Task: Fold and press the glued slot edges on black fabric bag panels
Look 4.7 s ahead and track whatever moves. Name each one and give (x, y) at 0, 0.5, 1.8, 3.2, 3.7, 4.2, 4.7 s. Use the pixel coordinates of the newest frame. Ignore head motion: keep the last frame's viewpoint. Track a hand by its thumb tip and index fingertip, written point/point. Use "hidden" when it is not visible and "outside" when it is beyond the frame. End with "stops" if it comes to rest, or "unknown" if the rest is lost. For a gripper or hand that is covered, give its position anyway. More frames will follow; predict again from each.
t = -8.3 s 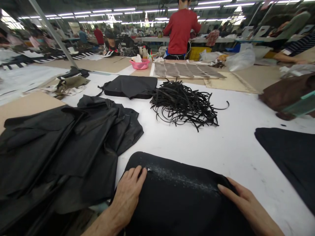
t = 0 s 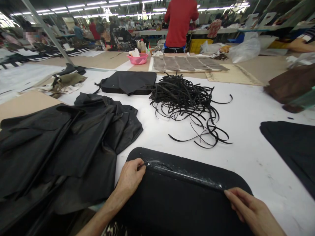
thin black strip: (157, 162) (158, 162) hidden (181, 220) (175, 219) (165, 221) (163, 217)
left hand: (144, 166)/(143, 172) (145, 166)/(143, 172) (149, 168)/(143, 170) (176, 199)/(183, 189) (174, 205)/(180, 189) (161, 205)/(168, 190) (158, 199)/(165, 186)
right hand: (224, 192)/(227, 204) (224, 190)/(228, 201) (230, 191)/(231, 200) (194, 193)/(183, 181) (193, 197)/(179, 180) stops

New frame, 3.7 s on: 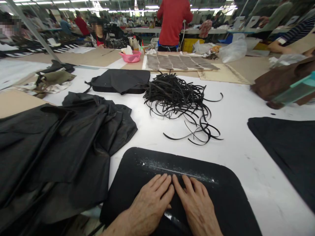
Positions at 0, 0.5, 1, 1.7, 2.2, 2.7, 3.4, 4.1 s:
thin black strip: (170, 217) (161, 219) (159, 216) (151, 207) (145, 198) (169, 214) (179, 172) (179, 165)
left hand: (169, 203)/(175, 187) (156, 204)/(163, 188) (153, 199)/(160, 185) (142, 190)/(151, 178) (135, 183)/(147, 172) (152, 213)/(160, 207) (147, 164)/(144, 168) (141, 158)/(140, 161)
right hand: (187, 193)/(174, 178) (189, 193)/(174, 178) (189, 193)/(174, 178) (189, 193)/(174, 177) (211, 200)/(196, 185) (184, 220)/(183, 227) (212, 179)/(219, 192) (215, 173)/(217, 182)

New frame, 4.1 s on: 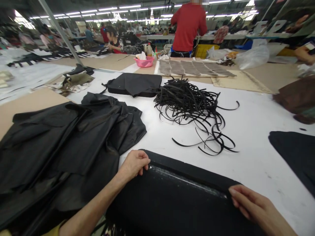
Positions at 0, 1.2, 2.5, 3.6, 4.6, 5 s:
thin black strip: (188, 173) (188, 178) (198, 180) (190, 178) (190, 179) (185, 178)
left hand: (149, 161)/(148, 163) (149, 163)/(148, 165) (147, 176)/(163, 170) (149, 171)/(158, 163) (167, 181)/(180, 177) (174, 208)/(192, 205)
right hand: (229, 189)/(231, 199) (224, 187)/(231, 198) (232, 193)/(232, 199) (237, 205)/(223, 193) (230, 204)/(214, 190) (200, 176)/(194, 170)

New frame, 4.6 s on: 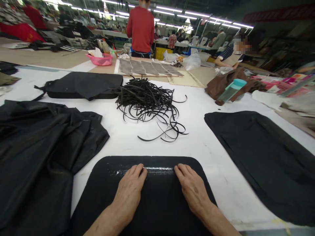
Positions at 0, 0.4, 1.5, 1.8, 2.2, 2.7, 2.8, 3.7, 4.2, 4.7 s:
black fabric panel with slot: (148, 198) (148, 199) (144, 208) (146, 203) (146, 199) (149, 201) (150, 201) (150, 200) (149, 201) (145, 200)
left hand: (135, 179)/(147, 170) (143, 202)/(157, 191) (151, 186)/(160, 176) (164, 178)/(168, 179) (162, 178)/(165, 179) (125, 176)/(132, 177) (127, 176)/(134, 176) (137, 175)/(140, 179) (134, 187)/(141, 179) (133, 189)/(147, 176)
right hand: (185, 176)/(175, 170) (162, 163)/(157, 159) (171, 158)/(171, 164) (170, 155)/(169, 156) (177, 174)/(168, 171) (170, 177)/(165, 180) (166, 178)/(159, 179) (152, 176)/(148, 177) (152, 182)/(146, 177) (173, 182)/(166, 176)

